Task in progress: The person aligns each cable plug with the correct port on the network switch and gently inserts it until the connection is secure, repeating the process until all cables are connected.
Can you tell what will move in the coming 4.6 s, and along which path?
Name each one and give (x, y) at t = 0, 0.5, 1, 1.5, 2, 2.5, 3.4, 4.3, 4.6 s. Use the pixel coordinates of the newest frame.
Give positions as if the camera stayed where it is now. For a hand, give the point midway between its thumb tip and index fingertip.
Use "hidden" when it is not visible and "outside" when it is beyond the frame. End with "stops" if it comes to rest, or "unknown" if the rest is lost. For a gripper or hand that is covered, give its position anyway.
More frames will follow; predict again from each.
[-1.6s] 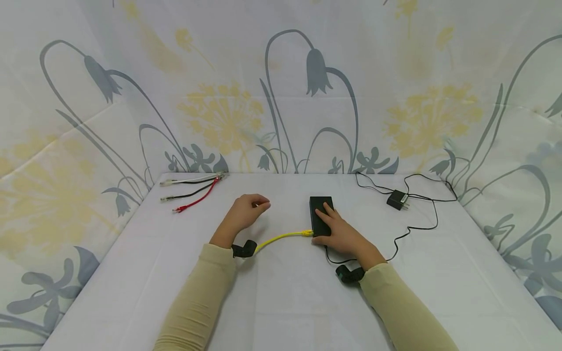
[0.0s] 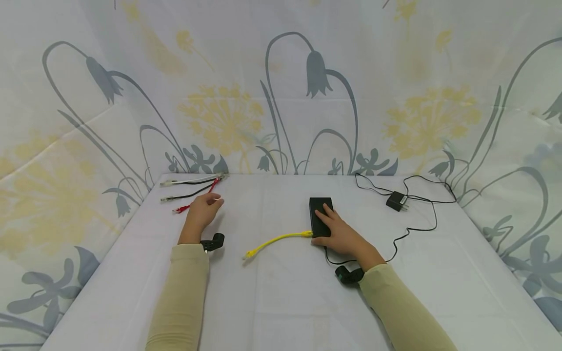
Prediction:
left hand: (225, 198) (214, 198) (202, 199) (190, 203) (187, 207) (188, 208) (200, 197) (210, 170) (216, 168)

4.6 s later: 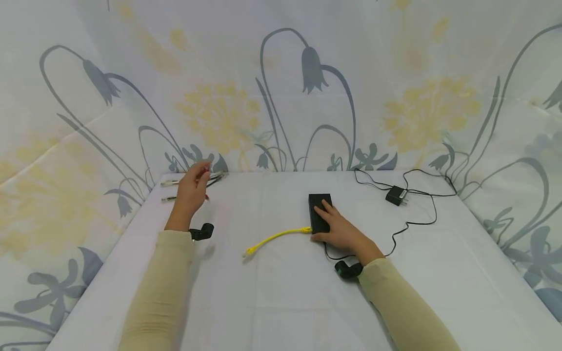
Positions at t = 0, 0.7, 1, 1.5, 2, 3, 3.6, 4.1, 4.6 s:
red ethernet cable: (205, 195) (235, 189) (242, 193) (253, 201) (224, 220) (231, 218) (239, 217) (244, 218) (248, 219)
left hand: (214, 167) (244, 189) (252, 194) (262, 202) (272, 210) (281, 215) (288, 219) (293, 221) (297, 223)

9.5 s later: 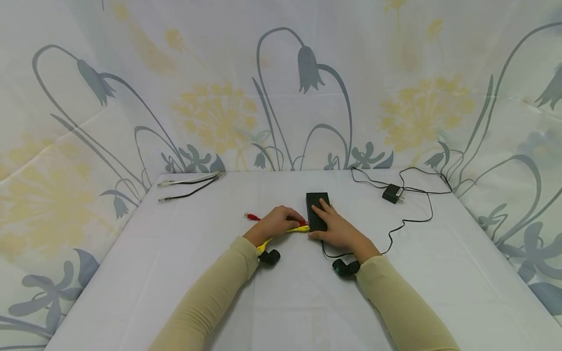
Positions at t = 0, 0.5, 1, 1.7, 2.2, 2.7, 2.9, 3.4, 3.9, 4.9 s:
red ethernet cable: (256, 218) (257, 218) (257, 218) (257, 219) (257, 218) (257, 219) (257, 218) (277, 224) stops
left hand: (305, 222) (304, 223) (304, 222) (305, 223) (306, 223) (304, 223) (301, 223) (287, 218) (275, 212) (252, 203)

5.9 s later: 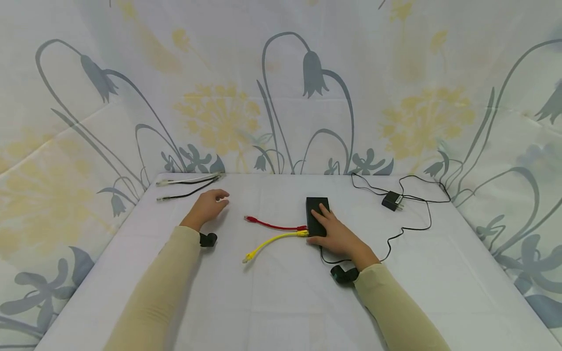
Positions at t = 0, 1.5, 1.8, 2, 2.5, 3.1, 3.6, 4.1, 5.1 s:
black ethernet cable: (187, 195) (187, 195) (202, 186) (202, 186) (202, 189) (191, 198) (194, 202) (197, 202) (205, 202)
left hand: (232, 198) (206, 191) (206, 190) (206, 191) (208, 191) (216, 192) (222, 195) (227, 194) (237, 194)

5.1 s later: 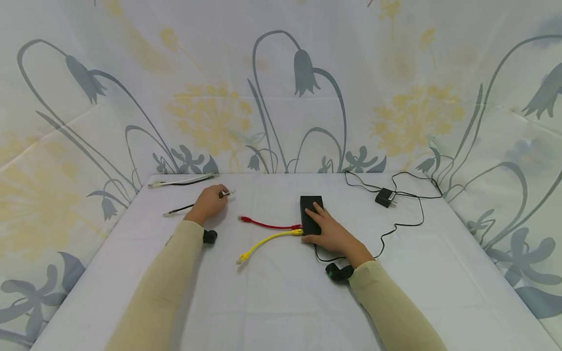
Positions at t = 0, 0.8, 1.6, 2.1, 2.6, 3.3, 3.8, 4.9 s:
black ethernet cable: (195, 204) (208, 204) (216, 207) (222, 207) (228, 208) (237, 210) (241, 212) (246, 214)
left hand: (231, 195) (242, 196) (253, 202) (259, 204) (266, 206) (275, 210) (280, 213) (288, 218)

